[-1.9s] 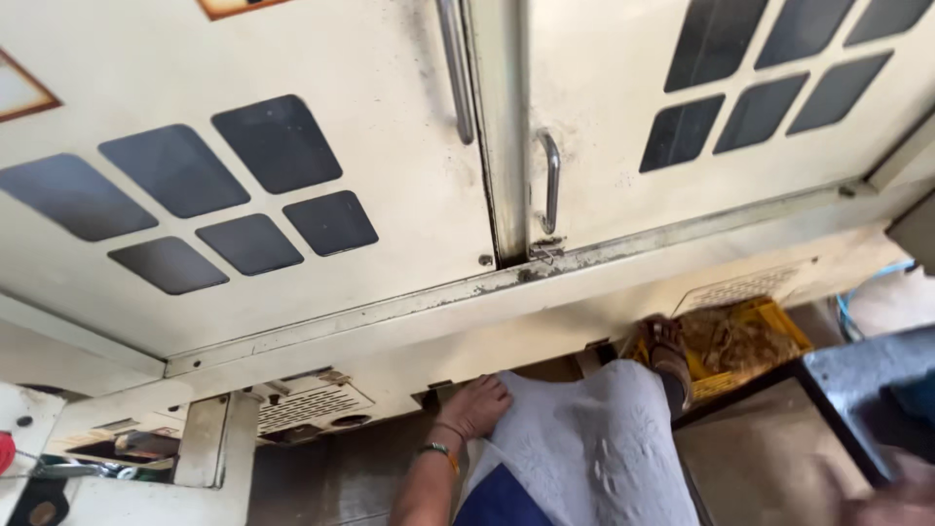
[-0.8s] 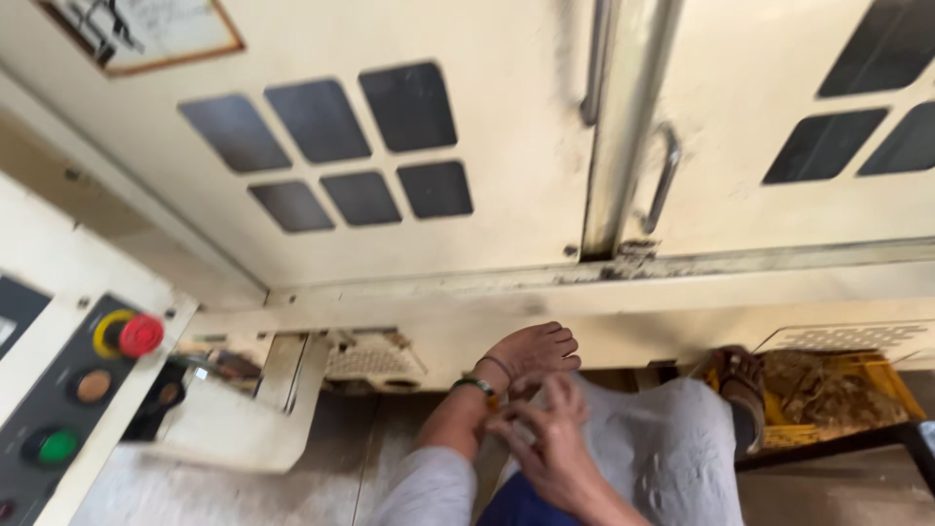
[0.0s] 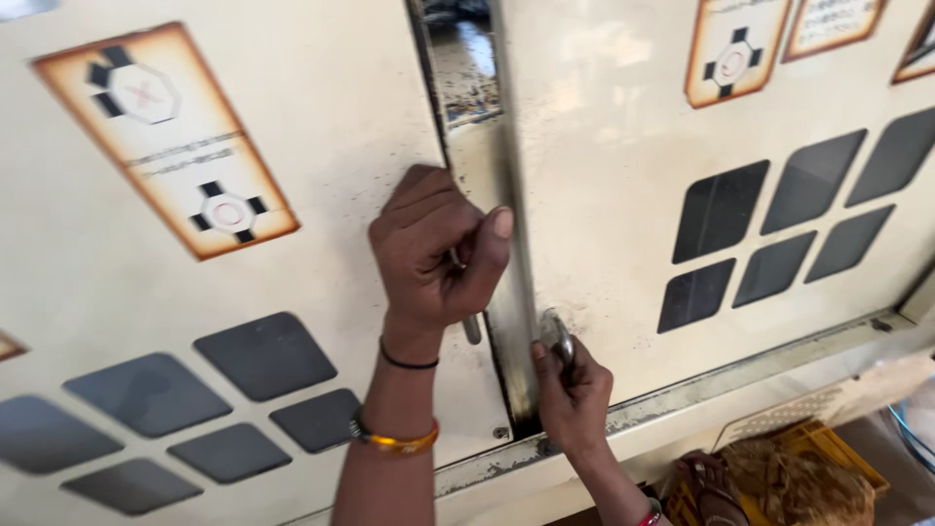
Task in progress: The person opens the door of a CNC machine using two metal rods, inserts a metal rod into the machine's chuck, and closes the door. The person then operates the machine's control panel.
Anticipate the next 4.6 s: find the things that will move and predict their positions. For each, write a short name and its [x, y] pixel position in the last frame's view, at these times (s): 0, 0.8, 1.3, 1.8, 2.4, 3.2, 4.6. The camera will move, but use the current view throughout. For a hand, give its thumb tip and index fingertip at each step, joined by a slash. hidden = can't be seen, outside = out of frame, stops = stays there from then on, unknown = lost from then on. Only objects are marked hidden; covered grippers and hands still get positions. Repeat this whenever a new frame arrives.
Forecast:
cream sliding machine door with long handle: [205, 278] [229, 269] [253, 274] [248, 273] [317, 294] [314, 283] [192, 329]
cream sliding machine door with short handle: [709, 175] [699, 186] [696, 186] [696, 182] [685, 213] [674, 218] [674, 218]
steel rod with machined end: hidden hidden hidden hidden hidden outside [647, 469]
left hand: [501, 208]/[466, 258] [484, 213]/[455, 257] [482, 206]/[446, 257] [483, 204]/[447, 257] [479, 208]/[444, 251] [453, 304]/[449, 305] [463, 257]/[483, 275]
right hand: [542, 343]/[548, 364] [522, 354]/[543, 380] [520, 379]/[570, 383] [523, 381]/[572, 388] [522, 415]/[548, 390] outside [698, 432]/[677, 440]

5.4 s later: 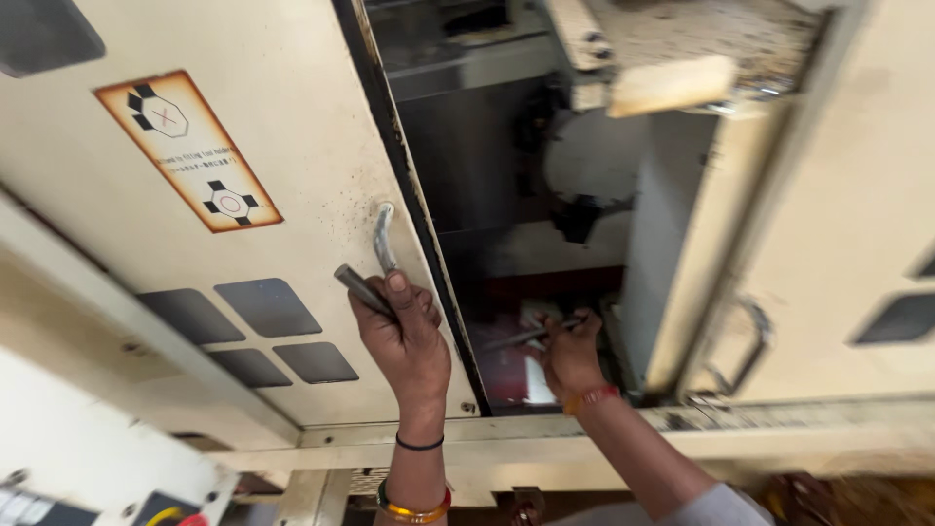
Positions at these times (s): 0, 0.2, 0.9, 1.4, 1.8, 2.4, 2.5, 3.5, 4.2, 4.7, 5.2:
cream sliding machine door with long handle: [234, 241] [183, 234] [64, 214] [73, 224] [52, 232] [55, 232] [60, 235] [38, 233] [144, 292] [264, 365] [264, 365]
cream sliding machine door with short handle: [855, 219] [855, 219] [855, 219] [855, 219] [855, 219] [855, 219] [855, 219] [855, 219] [855, 219] [870, 235] outside
plain dark steel rod: [368, 294] [300, 296] [148, 289] [156, 292] [135, 300] [139, 304] [141, 306] [128, 305] [121, 320] [274, 409] [608, 357]
steel rod with machined end: [529, 335] [497, 294] [430, 195] [445, 189] [459, 183] [431, 193] [427, 197] [397, 189] [373, 207] stops
steel rod with machined end: hidden hidden [404, 200] [430, 195] hidden hidden hidden hidden [573, 332] [742, 309] [778, 292]
left hand: [394, 276]/[395, 298] [328, 278]/[331, 280] [157, 263]/[193, 276] [163, 263]/[196, 272] [144, 272]/[176, 280] [144, 277]/[177, 287] [146, 277]/[179, 287] [133, 274]/[174, 289] [131, 308]/[137, 305] [286, 385]/[299, 378] [628, 354]/[624, 356]
right hand: [547, 320]/[566, 305] [512, 282]/[532, 269] [411, 180]/[461, 200] [449, 183]/[473, 188] [480, 181]/[498, 172] [443, 191]/[469, 181] [437, 195]/[463, 186] [405, 213]/[427, 188] [574, 305]/[568, 272] [696, 265]/[688, 249] [788, 259]/[783, 254]

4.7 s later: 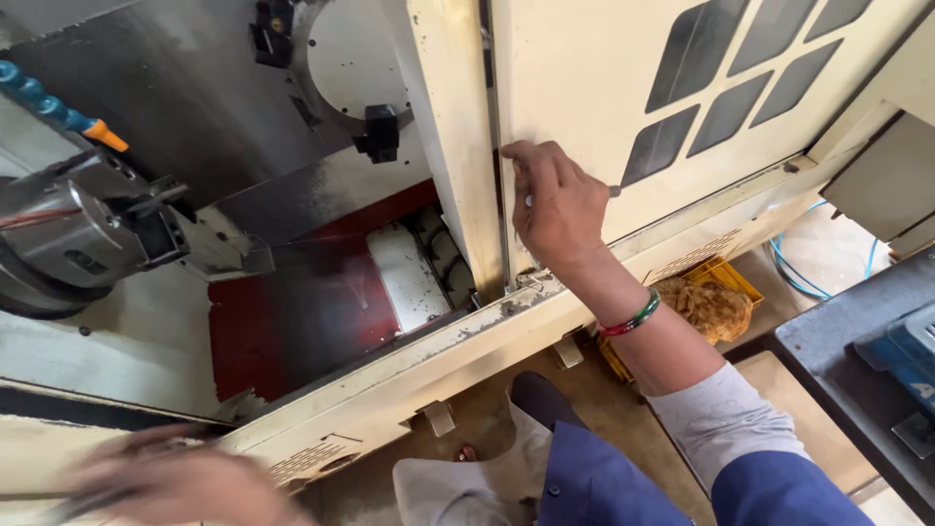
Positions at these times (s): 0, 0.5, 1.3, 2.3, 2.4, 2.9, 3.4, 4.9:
cream sliding machine door with short handle: [657, 95] [712, 10] outside outside outside outside outside outside
plain dark steel rod: [95, 500] [475, 275] [503, 38] [472, 32] [540, 12] [562, 60] [520, 25] [533, 23]
steel rod with machined end: [577, 194] [599, 168] [669, 102] [718, 82] [716, 78] [720, 100] [735, 96] [735, 98]
left hand: [99, 465]/[118, 445] [492, 266]/[489, 268] [524, 25]/[516, 37] [489, 16]/[501, 62] [546, 4]/[556, 12] [591, 51]/[587, 64] [521, 15]/[511, 8] [520, 39]/[510, 31]
right hand: [528, 162]/[517, 147] [599, 135]/[594, 130] [678, 72]/[667, 76] [650, 79]/[692, 75] [640, 85]/[688, 70] [699, 60]/[696, 79] [713, 58]/[710, 81] [717, 61]/[711, 91]

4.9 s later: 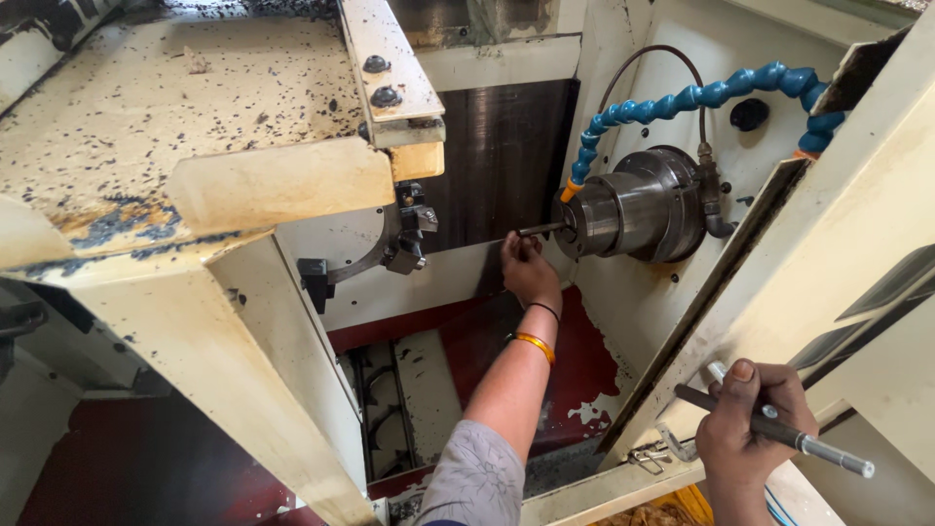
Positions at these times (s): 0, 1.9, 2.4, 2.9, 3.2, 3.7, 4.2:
cream sliding machine door with short handle: [840, 278] hidden hidden hidden [641, 483] outside outside
steel rod with machined end: [771, 430] hidden hidden hidden [535, 522] outside outside
left hand: [527, 241]/[519, 231] outside unknown

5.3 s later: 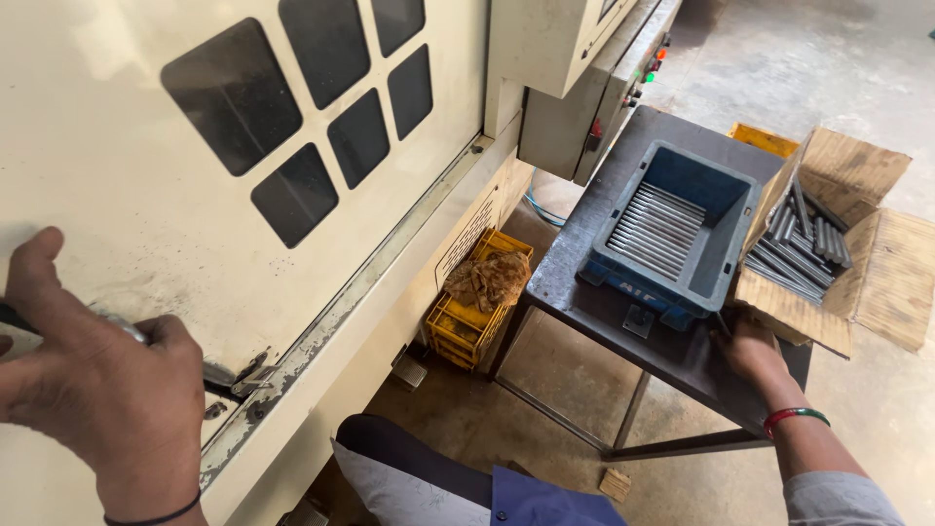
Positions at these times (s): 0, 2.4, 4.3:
cream sliding machine door with long handle: [51, 468] outside outside
left hand: [131, 352]/[57, 280] outside unknown
right hand: [708, 328]/[733, 313] outside [28, 374]/[24, 363]

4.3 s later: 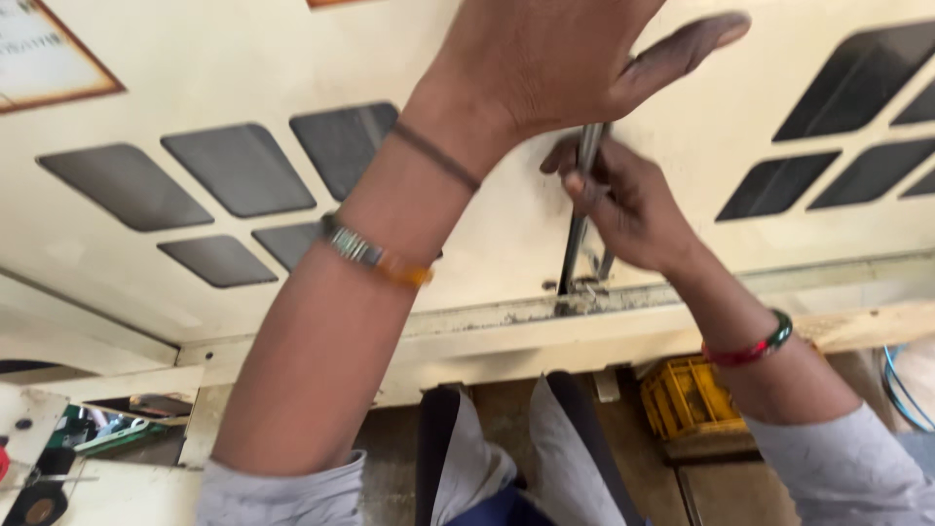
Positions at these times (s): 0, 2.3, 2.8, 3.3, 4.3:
right hand: [571, 181]/[562, 171] [575, 171]/[588, 162] [575, 163]/[591, 162] [569, 163]/[583, 161] [541, 151]/[545, 151]

